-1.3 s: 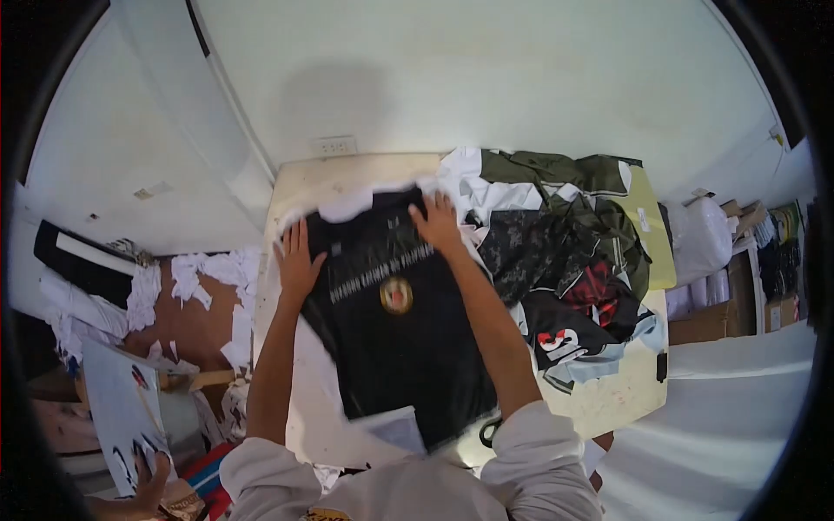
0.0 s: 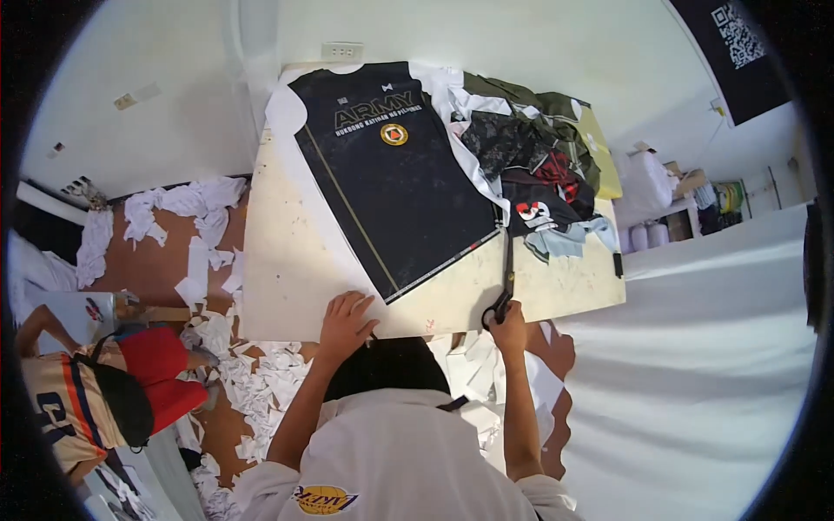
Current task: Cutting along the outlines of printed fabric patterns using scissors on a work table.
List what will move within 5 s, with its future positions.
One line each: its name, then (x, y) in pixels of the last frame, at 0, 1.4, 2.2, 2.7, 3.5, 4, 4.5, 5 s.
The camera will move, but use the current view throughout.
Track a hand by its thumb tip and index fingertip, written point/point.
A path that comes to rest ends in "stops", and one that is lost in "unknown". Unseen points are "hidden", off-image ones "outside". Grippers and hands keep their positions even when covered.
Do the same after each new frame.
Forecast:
large black-handled scissors: (506, 284) (415, 350) (399, 328) (382, 302) (357, 246) (338, 216) (316, 201) (440, 265)
left hand: (375, 320)/(373, 299) (373, 318)/(375, 304) (377, 327)/(374, 317) (380, 331)/(376, 321) (379, 332)/(376, 326) (380, 336)/(375, 327) (378, 334)/(374, 326) (355, 309)/(353, 287)
right hand: (494, 319)/(509, 303) (413, 371)/(427, 377) (390, 339)/(407, 351) (375, 309)/(390, 324) (344, 254)/(367, 272) (324, 227)/(347, 246) (302, 199)/(325, 221) (457, 297)/(464, 284)

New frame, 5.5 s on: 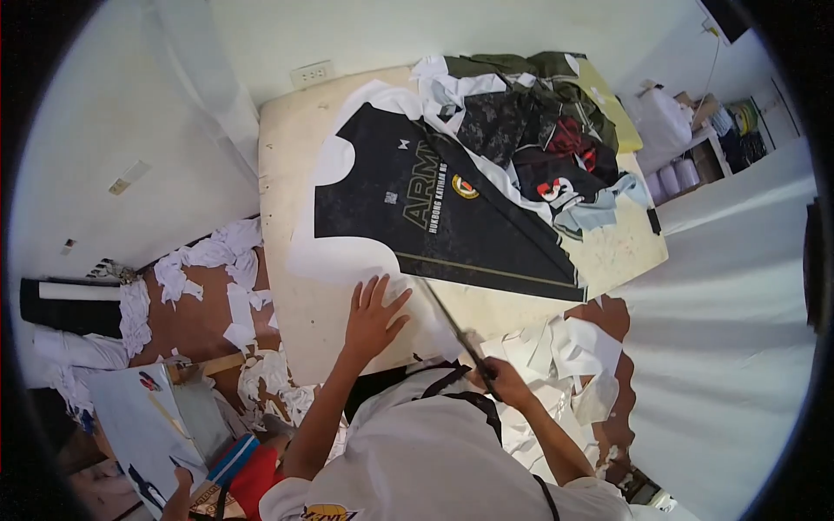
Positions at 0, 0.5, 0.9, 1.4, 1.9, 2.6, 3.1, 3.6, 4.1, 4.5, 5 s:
black ARMY printed fabric panel: (450, 208) (444, 211) (441, 211) (441, 211) (440, 211) (440, 207) (433, 207) (427, 210) (432, 212) (431, 209) (422, 208)
large black-handled scissors: (465, 343) (432, 353) (426, 344) (415, 324) (418, 324) (451, 310) (437, 292) (446, 274) (437, 258) (425, 246) (402, 238)
left hand: (401, 317)/(403, 294) (393, 322)/(400, 297) (390, 322)/(393, 301) (392, 321)/(394, 303) (393, 320)/(394, 305) (395, 322)/(392, 312) (399, 323)/(398, 289) stops
right hand: (466, 375)/(479, 376) (431, 389)/(446, 401) (421, 379)/(437, 391) (410, 352)/(425, 369) (412, 353)/(427, 369) (461, 345)/(483, 350) (450, 318)/(467, 326) (465, 300)/(487, 296) (456, 275)/(478, 272) (447, 262)/(465, 254) (425, 252)/(444, 241)

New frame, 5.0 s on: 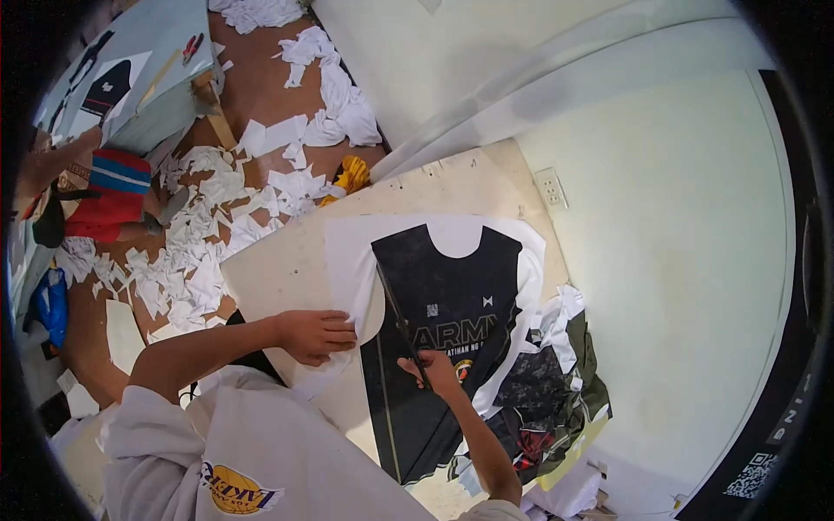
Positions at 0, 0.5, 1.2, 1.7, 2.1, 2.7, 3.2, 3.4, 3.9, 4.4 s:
black ARMY printed fabric panel: (443, 349) (440, 346) (438, 355) (432, 372) (409, 367) (404, 365) stops
large black-handled scissors: (405, 331) (393, 301) (366, 383) (428, 408) (253, 378) (257, 339) (262, 340) (270, 330) (279, 319) (291, 292)
left hand: (325, 359)/(351, 345) (327, 359)/(352, 346) (342, 269)/(357, 254) (309, 291)/(337, 276) (264, 298)/(289, 285) (266, 298)/(288, 286) (267, 299)/(289, 286) (267, 299)/(288, 285) (266, 298)/(287, 284) (259, 288)/(277, 280)
right hand: (399, 359)/(414, 372) (388, 329)/(399, 344) (335, 408)/(344, 420) (389, 417)/(403, 429) (220, 392)/(216, 396) (229, 347)/(227, 366) (236, 342)/(233, 365) (238, 340)/(235, 361) (253, 322)/(246, 345) (265, 292)/(252, 316)

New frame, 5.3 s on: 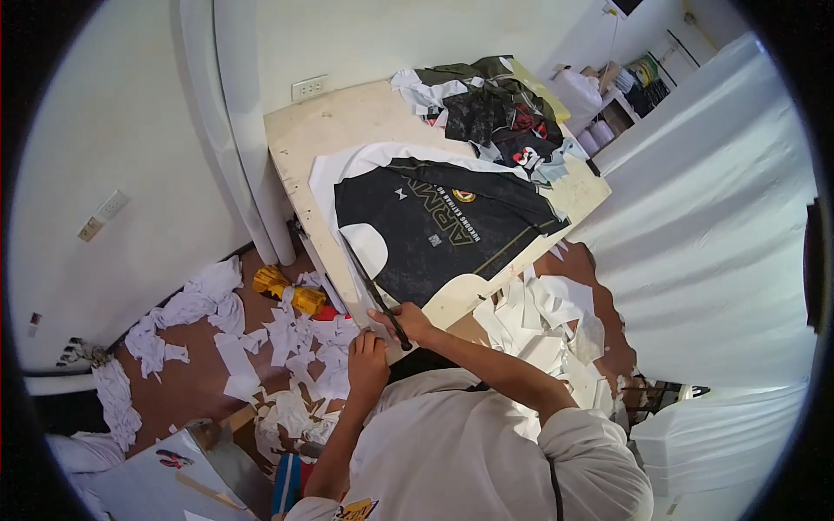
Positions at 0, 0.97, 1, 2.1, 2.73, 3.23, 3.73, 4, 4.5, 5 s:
large black-handled scissors: (375, 293) (362, 284) (361, 285) (351, 272) (342, 252) (334, 243) (333, 229) (335, 218) (352, 180) (405, 191)
left hand: (382, 346)/(381, 340) (359, 321)/(356, 290) (361, 323)/(357, 292) (357, 328)/(353, 305) (359, 331)/(352, 309) (359, 331)/(353, 308) (361, 331)/(355, 308) (360, 335)/(354, 314) (372, 301)/(363, 283) (356, 201)/(340, 183)
right hand: (369, 313)/(392, 329) (358, 302)/(375, 324) (357, 301)/(375, 323) (341, 276)/(357, 304) (332, 257)/(347, 285) (322, 246)/(336, 278) (319, 232)/(334, 261) (319, 220)/(330, 248) (361, 143)/(360, 153) (423, 79)/(426, 82)

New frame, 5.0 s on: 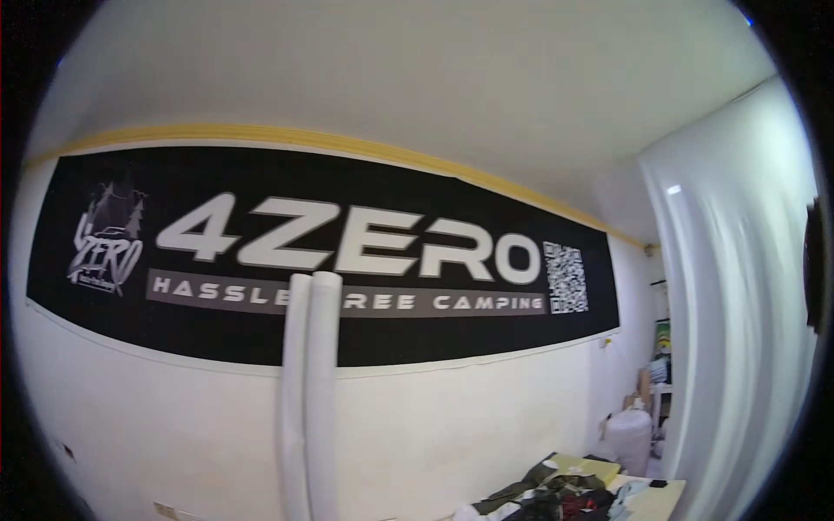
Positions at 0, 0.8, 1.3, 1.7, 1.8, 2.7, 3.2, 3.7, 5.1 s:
right hand: (472, 519)/(478, 518) outside outside outside outside unknown

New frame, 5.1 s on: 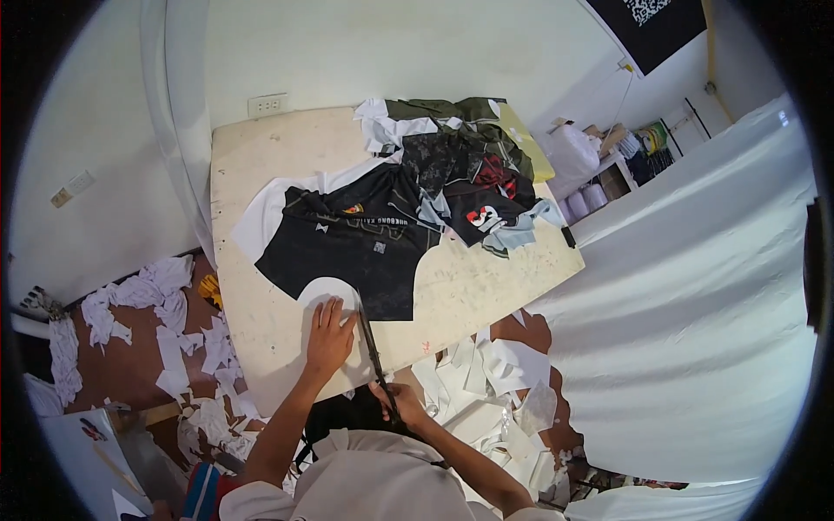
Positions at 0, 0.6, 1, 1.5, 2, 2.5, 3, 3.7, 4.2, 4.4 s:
large black-handled scissors: (374, 357) (395, 351) (398, 336) (394, 324) (402, 310) (392, 301) (390, 297) (385, 295) (382, 280) (383, 275)
left hand: (348, 330)/(353, 314) (348, 332)/(351, 318) (347, 336)/(350, 323) (348, 337)/(350, 325) (346, 337)/(349, 323) (350, 338)/(351, 317) (349, 336)/(351, 320) (350, 337)/(352, 323) (355, 332)/(347, 319) (355, 329)/(337, 306)
right hand: (371, 383)/(381, 403) (397, 377)/(412, 390) (411, 364)/(431, 370) (409, 349)/(425, 355) (424, 331)/(446, 327) (413, 320)/(432, 315) (415, 313)/(434, 306) (413, 308)/(431, 298) (416, 286)/(429, 269) (417, 277)/(426, 260)

